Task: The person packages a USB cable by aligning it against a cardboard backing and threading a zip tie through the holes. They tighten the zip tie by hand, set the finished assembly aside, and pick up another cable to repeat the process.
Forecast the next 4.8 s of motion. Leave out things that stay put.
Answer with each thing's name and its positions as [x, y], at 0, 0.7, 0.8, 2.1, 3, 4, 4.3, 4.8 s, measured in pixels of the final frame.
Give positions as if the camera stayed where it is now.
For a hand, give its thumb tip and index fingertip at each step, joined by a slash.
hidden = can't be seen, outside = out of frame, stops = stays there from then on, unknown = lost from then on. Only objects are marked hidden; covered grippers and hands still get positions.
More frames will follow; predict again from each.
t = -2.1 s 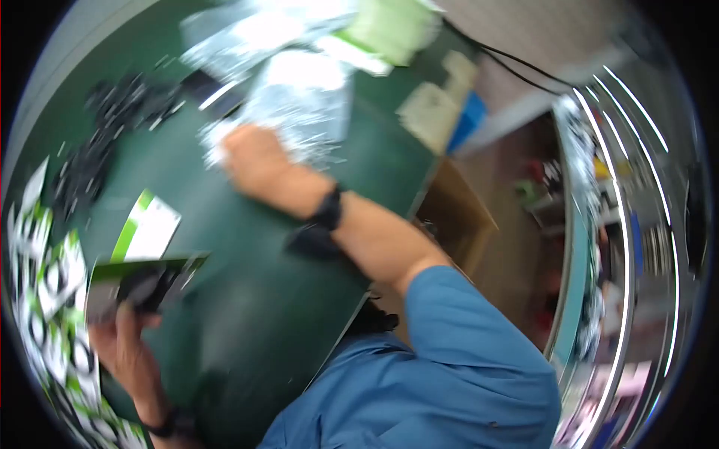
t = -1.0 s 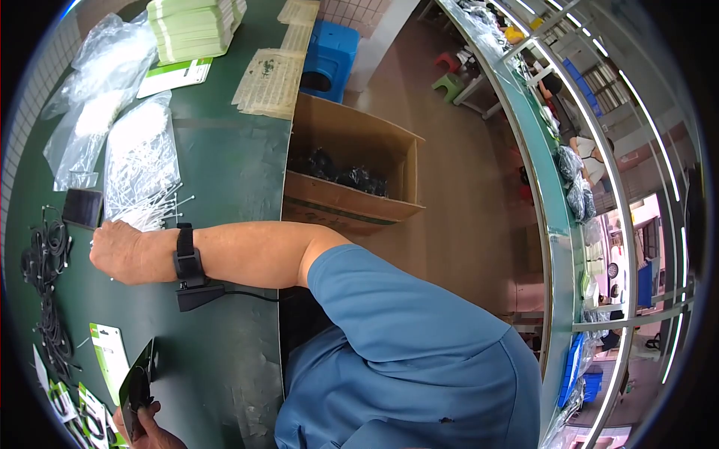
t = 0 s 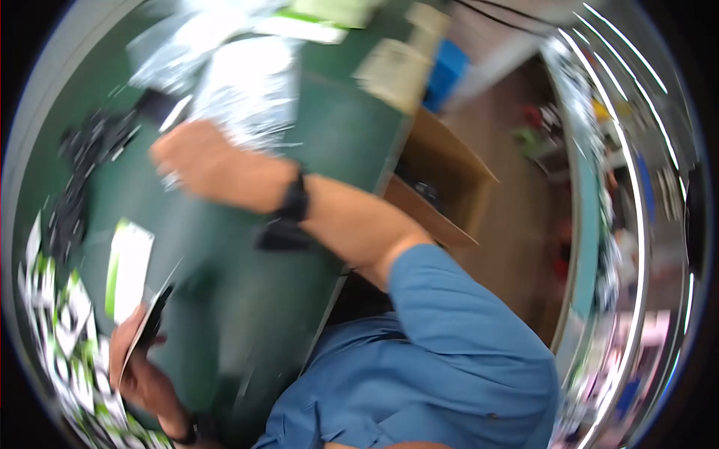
green and white backing card: [146, 329] [137, 320] [138, 320] [125, 315] [126, 317] [154, 336] [179, 357] [151, 325]
white zip tie: hidden [158, 225] [157, 239] [133, 332] [139, 325] [167, 316] [149, 314] [131, 310]
left hand: [129, 336]/[138, 320] [144, 329]/[124, 319] [146, 328]/[125, 319] [143, 323]/[126, 325] [144, 326]/[129, 328] [174, 355]/[155, 350] [179, 368]/[163, 356] [117, 317]/[112, 291]
right hand: [182, 168]/[181, 163] [134, 209]/[138, 210] [133, 221]/[136, 223] [140, 334]/[128, 322] [147, 328]/[134, 324] [181, 338]/[166, 332] [176, 353]/[166, 342] [138, 306]/[123, 306]

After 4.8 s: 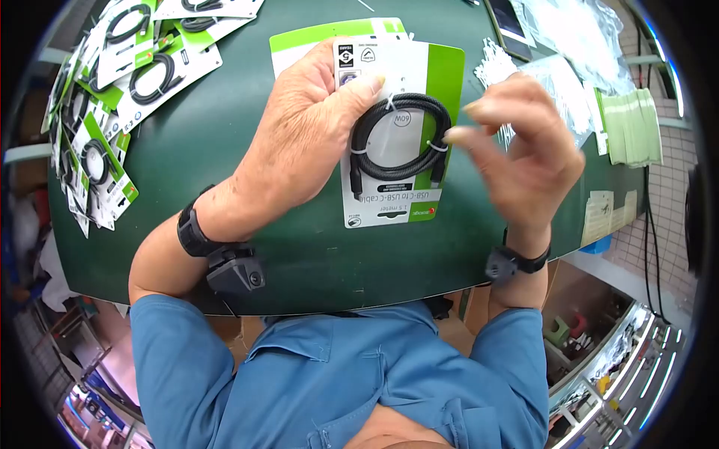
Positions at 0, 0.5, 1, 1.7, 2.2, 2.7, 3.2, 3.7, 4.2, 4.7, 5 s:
green and white backing card: [398, 135] [390, 144] [402, 123] [390, 107] [382, 97] [390, 105] [401, 132] [395, 132] stops
coiled black USB cable: [401, 138] [389, 143] [402, 129] [394, 113] [388, 102] [394, 113] [403, 139] [399, 140] stops
white zip tie: [402, 95] [406, 98] [409, 100] [398, 107] [394, 106] [393, 156] [445, 94] [437, 100] [427, 122] stops
left hand: [384, 74]/[398, 51] [375, 83]/[394, 73] [402, 112]/[407, 73] unknown
right hand: [462, 124]/[472, 105] [404, 142]/[390, 131] [418, 119]/[429, 109] [401, 158]/[423, 156] [390, 165]/[411, 163] [388, 163]/[396, 153] [427, 108]/[444, 100] [431, 118]/[429, 94] [427, 151]/[418, 124] [426, 155]/[427, 126] [423, 135]/[432, 122]

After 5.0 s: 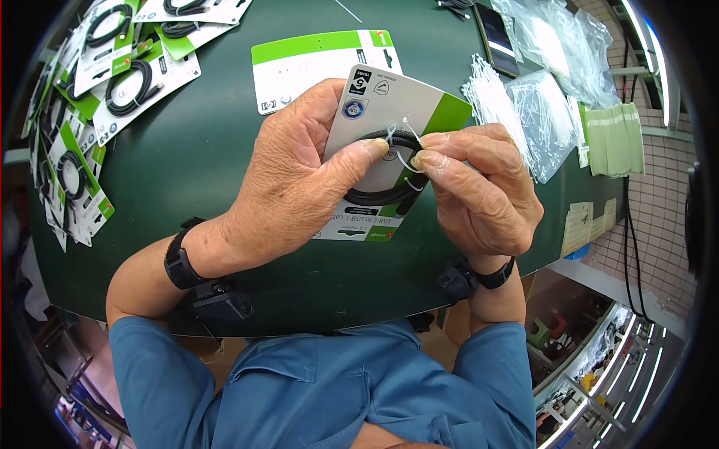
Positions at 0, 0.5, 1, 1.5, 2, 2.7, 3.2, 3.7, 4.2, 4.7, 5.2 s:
green and white backing card: [383, 157] [385, 158] [390, 160] [391, 158] [407, 176] [412, 194] [405, 193] [392, 194] [363, 153] [407, 133] [401, 132]
coiled black USB cable: [384, 167] [386, 169] [390, 175] [393, 176] [408, 191] [415, 208] [407, 208] [394, 209] [366, 150] [418, 134] [407, 135]
white zip tie: [416, 152] [413, 152] [417, 160] [419, 163] [418, 174] [421, 193] [409, 180] [433, 128] [420, 111] [406, 94] [393, 96]
left hand: [380, 146]/[388, 98] [382, 150]/[389, 101] [386, 160]/[393, 108] [394, 158]/[396, 113] [405, 170]/[402, 119] [409, 189]/[406, 135] [405, 193]/[402, 135] [407, 179]/[393, 129] [369, 102]/[359, 68] [382, 174]/[423, 137] [395, 178]/[414, 165]
right hand: [414, 167]/[426, 158] [419, 165]/[420, 153] [422, 155]/[426, 138] [423, 154]/[426, 140] [478, 110]/[484, 89] [444, 155]/[424, 153] [417, 124]/[435, 134] [446, 119]/[452, 105] [393, 132]/[375, 117] [451, 112]/[407, 99] [438, 108]/[400, 104]

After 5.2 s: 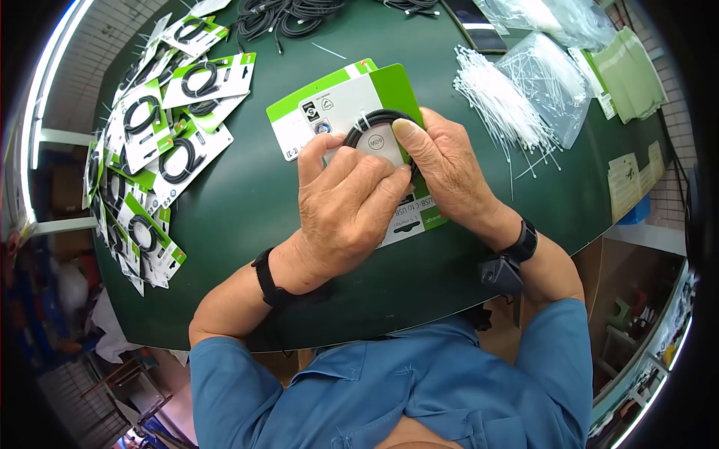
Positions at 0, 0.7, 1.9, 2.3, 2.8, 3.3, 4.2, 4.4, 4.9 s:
green and white backing card: [379, 148] [390, 187] [385, 146] [383, 134] [129, 37] [143, 122] stops
coiled black USB cable: [381, 149] [387, 184] [387, 138] [379, 128] [126, 35] [141, 115] stops
white zip tie: [365, 121] hidden [386, 120] [360, 98] hidden hidden hidden hidden hidden
coiled black USB cable: hidden hidden hidden hidden hidden hidden [300, 1] [317, 7] outside
left hand: [391, 187]/[400, 171] [371, 160]/[389, 139] [386, 189]/[394, 169] [352, 164]/[361, 151] [113, 66]/[130, 64] [244, 106]/[249, 96] outside [320, 5]/outside outside
right hand: [398, 118]/[379, 124] [383, 193]/[367, 151] [454, 130]/[407, 125] [433, 117]/[401, 106] [422, 121]/[404, 112] [412, 129]/[404, 124] [442, 103]/[444, 95] [436, 107]/[440, 99] [433, 113]/[437, 105]

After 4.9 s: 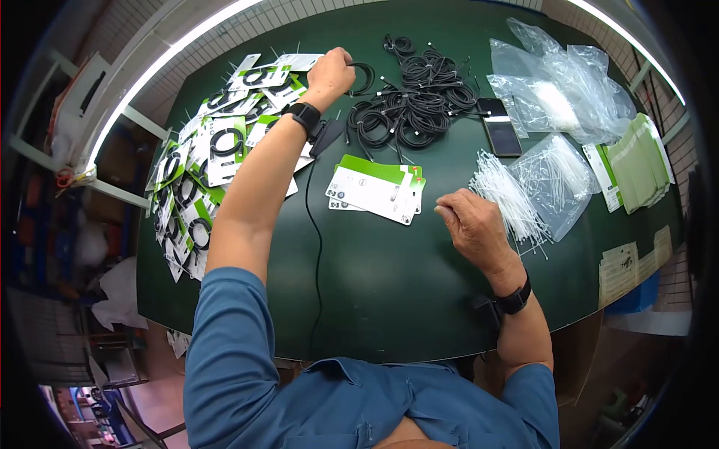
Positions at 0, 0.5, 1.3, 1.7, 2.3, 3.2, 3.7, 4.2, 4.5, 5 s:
coiled black USB cable: [357, 79] [420, 183] [409, 206] [434, 198] [418, 205] [409, 216] [407, 222] [397, 239] [397, 237] [402, 214]
left hand: [344, 68]/[344, 60] [410, 165]/[418, 157] [405, 193]/[408, 179] [407, 203]/[400, 170] [383, 182]/[405, 172] [398, 191]/[416, 191] [412, 217]/[420, 202] [398, 236]/[403, 224] [398, 236]/[401, 218] [425, 258]/[428, 209]
right hand: [440, 208]/[443, 203] [448, 207]/[431, 197] [434, 213]/[424, 203] [452, 193]/[437, 189] [446, 198]/[420, 199] [437, 197]/[414, 194] [426, 211]/[418, 232] [408, 245]/[410, 260] [407, 243]/[410, 258] [425, 220]/[420, 238]

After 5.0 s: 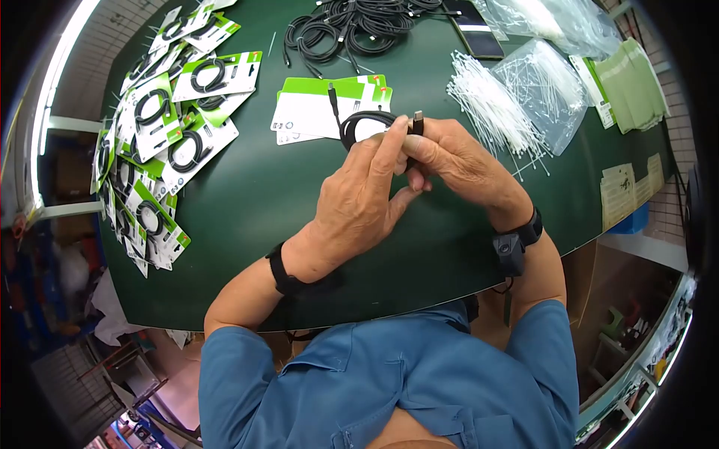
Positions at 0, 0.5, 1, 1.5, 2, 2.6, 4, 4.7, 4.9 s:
coiled black USB cable: [370, 132] [386, 125] [377, 124] [394, 150] [387, 151] [426, 86] [441, 73] [389, 128] [391, 131]
green and white backing card: [326, 106] [326, 106] [326, 106] [326, 106] [326, 106] [326, 106] [336, 124] [383, 184] [360, 194]
left hand: [409, 186]/[405, 120] [410, 164]/[417, 120] [393, 159]/[399, 151] [387, 196]/[416, 193] [366, 196]/[398, 192] [353, 145]/[357, 99] [305, 136]/[311, 122] [361, 192]/[364, 180] [368, 247]/[365, 224]
right hand: [403, 135]/[399, 161] [408, 123]/[400, 87] [427, 142]/[415, 78] [417, 189]/[409, 166] [412, 199]/[409, 176] [435, 132]/[440, 118] [447, 114]/[447, 98] [387, 164]/[395, 148] [387, 164]/[398, 150]

